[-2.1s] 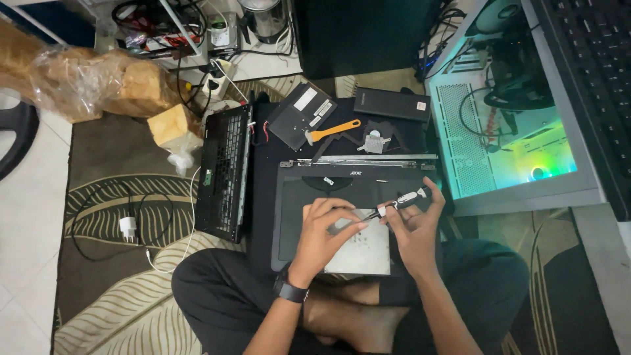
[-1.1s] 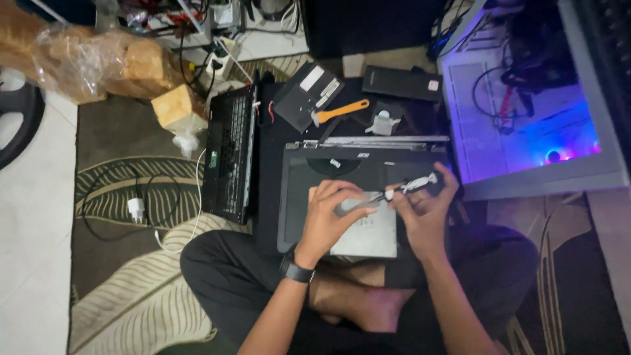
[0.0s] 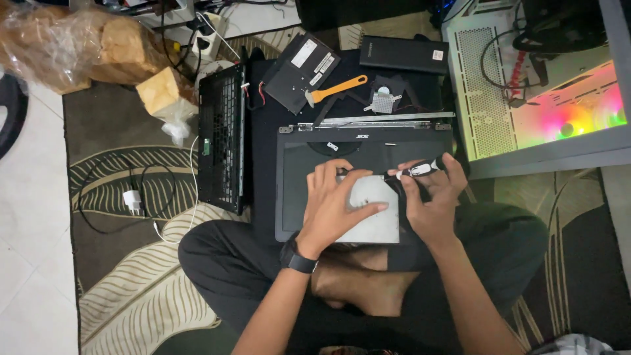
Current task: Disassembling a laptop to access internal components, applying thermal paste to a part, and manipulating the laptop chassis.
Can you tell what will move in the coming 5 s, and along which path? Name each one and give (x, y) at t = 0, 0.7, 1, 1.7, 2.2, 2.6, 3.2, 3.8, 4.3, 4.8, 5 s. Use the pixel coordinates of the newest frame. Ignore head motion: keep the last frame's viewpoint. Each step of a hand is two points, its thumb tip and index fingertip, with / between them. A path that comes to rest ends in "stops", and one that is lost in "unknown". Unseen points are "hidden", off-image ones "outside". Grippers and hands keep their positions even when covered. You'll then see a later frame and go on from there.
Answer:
black and white screwdriver: (413, 172) (404, 172) (398, 179) (397, 183) (399, 185) (394, 182) (397, 182) (398, 181) (395, 184) (396, 178) (396, 177)
right hand: (408, 175)/(451, 151) (397, 178)/(428, 154) (384, 182)/(401, 161) (389, 185)/(399, 172) (381, 190)/(405, 175) (393, 190)/(390, 180) (393, 193)/(412, 167) (386, 190)/(409, 164) (381, 187)/(398, 178) (387, 184)/(407, 164) (388, 182)/(406, 164)

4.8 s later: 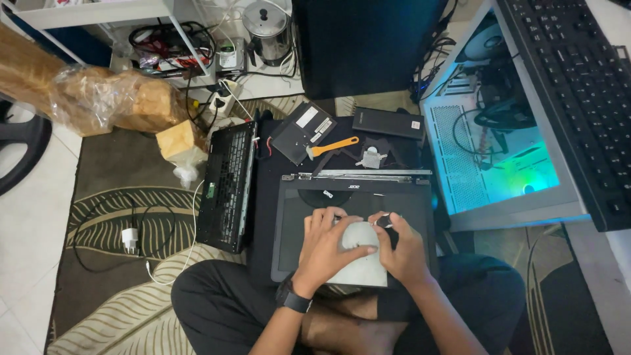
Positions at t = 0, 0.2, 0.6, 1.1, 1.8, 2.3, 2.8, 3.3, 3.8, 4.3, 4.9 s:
black and white screwdriver: (383, 221) (382, 220) (383, 220) (388, 186) (379, 188) (379, 187) (385, 186) (388, 187) (388, 186) (398, 184) (391, 188)
left hand: (374, 249)/(359, 223) (374, 248)/(360, 223) (374, 248)/(360, 222) (362, 232)/(349, 217) (361, 230)/(346, 222) (360, 232)/(347, 222) (355, 208)/(345, 199) (356, 203)/(347, 199) (356, 199)/(353, 202) (354, 197)/(351, 199) (357, 197)/(355, 197)
right hand: (375, 227)/(391, 208) (375, 225)/(391, 208) (371, 227)/(389, 209) (371, 187)/(380, 192) (365, 190)/(368, 188) (365, 190)/(369, 190) (375, 185)/(374, 184) (374, 185)/(374, 184) (376, 186)/(376, 185) (388, 182)/(387, 181) (381, 187)/(378, 185)

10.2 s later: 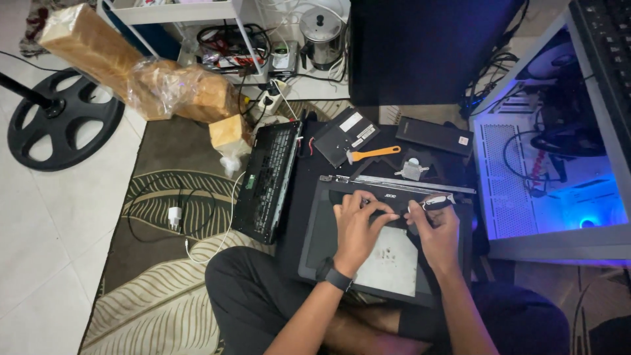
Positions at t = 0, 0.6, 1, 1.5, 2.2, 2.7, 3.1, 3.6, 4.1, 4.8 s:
black and white screwdriver: (430, 204) (442, 199) (400, 204) (380, 210) (372, 214) (373, 216) (370, 214) (373, 217) stops
left hand: (396, 216)/(388, 215) (364, 199)/(364, 199) (374, 244)/(354, 232) (371, 243)/(355, 237) stops
right hand: (411, 204)/(417, 207) (431, 196)/(447, 186) (386, 213)/(427, 184) (371, 218)/(392, 197) (366, 225)/(382, 201) (365, 227)/(386, 207) (358, 225)/(376, 201) (365, 228)/(386, 208) (370, 228)/(378, 209) (359, 228)/(376, 211)

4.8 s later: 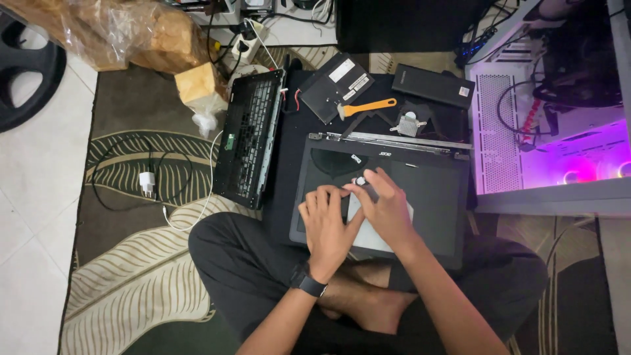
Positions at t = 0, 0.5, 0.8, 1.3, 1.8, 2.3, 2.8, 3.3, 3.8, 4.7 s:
black and white screwdriver: (361, 181) (365, 175) (366, 175) (367, 179) (486, 169) (365, 156) (399, 148) (475, 234) (429, 249) (453, 249)
silver optical drive: (374, 222) (375, 221) (374, 222) (375, 220) (382, 221) (380, 223) (389, 225) (420, 220) (406, 221) (409, 220)
small metal bracket: (356, 158) (356, 158) (356, 158) (356, 158) (356, 158) hidden hidden hidden (402, 220) hidden
left hand: (362, 206)/(346, 204) (363, 207)/(346, 205) (363, 206)/(346, 203) (364, 206)/(349, 202) (380, 218)/(352, 176) (379, 229)/(360, 189) (380, 211)/(375, 193) (403, 221)/(398, 221) (401, 225)/(397, 221) (411, 227)/(416, 218)
right hand: (349, 190)/(369, 171) (358, 184)/(377, 157) (358, 189)/(380, 164) (356, 189)/(373, 171) (472, 165)/(477, 157) (353, 167)/(362, 157) (385, 156)/(389, 151) (449, 222)/(446, 209) (415, 224)/(414, 215) (428, 233)/(426, 211)

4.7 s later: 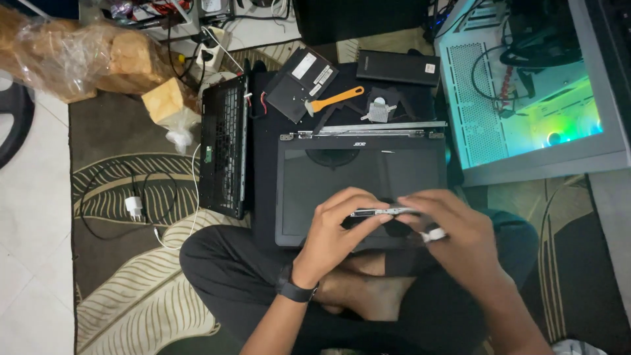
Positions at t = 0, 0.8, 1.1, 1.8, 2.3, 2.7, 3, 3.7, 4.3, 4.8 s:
black and white screwdriver: (432, 234) (386, 143) (390, 144) (438, 192) (435, 196) (435, 196) (434, 196) (438, 195) (438, 198) (437, 202)
left hand: (386, 218)/(390, 208) (387, 219)/(386, 213) (386, 220)/(387, 211) (390, 212)/(379, 185) (381, 192)/(388, 188) (376, 190)/(381, 186) (380, 194)/(383, 189) (383, 189)/(384, 183) (388, 193)/(389, 188) (385, 194)/(389, 188)
right hand: (406, 220)/(400, 200) (377, 143)/(376, 163) (381, 146)/(381, 170) (453, 189)/(429, 184) (446, 196)/(425, 188) (449, 196)/(426, 192) (446, 197)/(428, 190) (455, 195)/(431, 190) (453, 196)/(430, 192) (442, 206)/(430, 197)

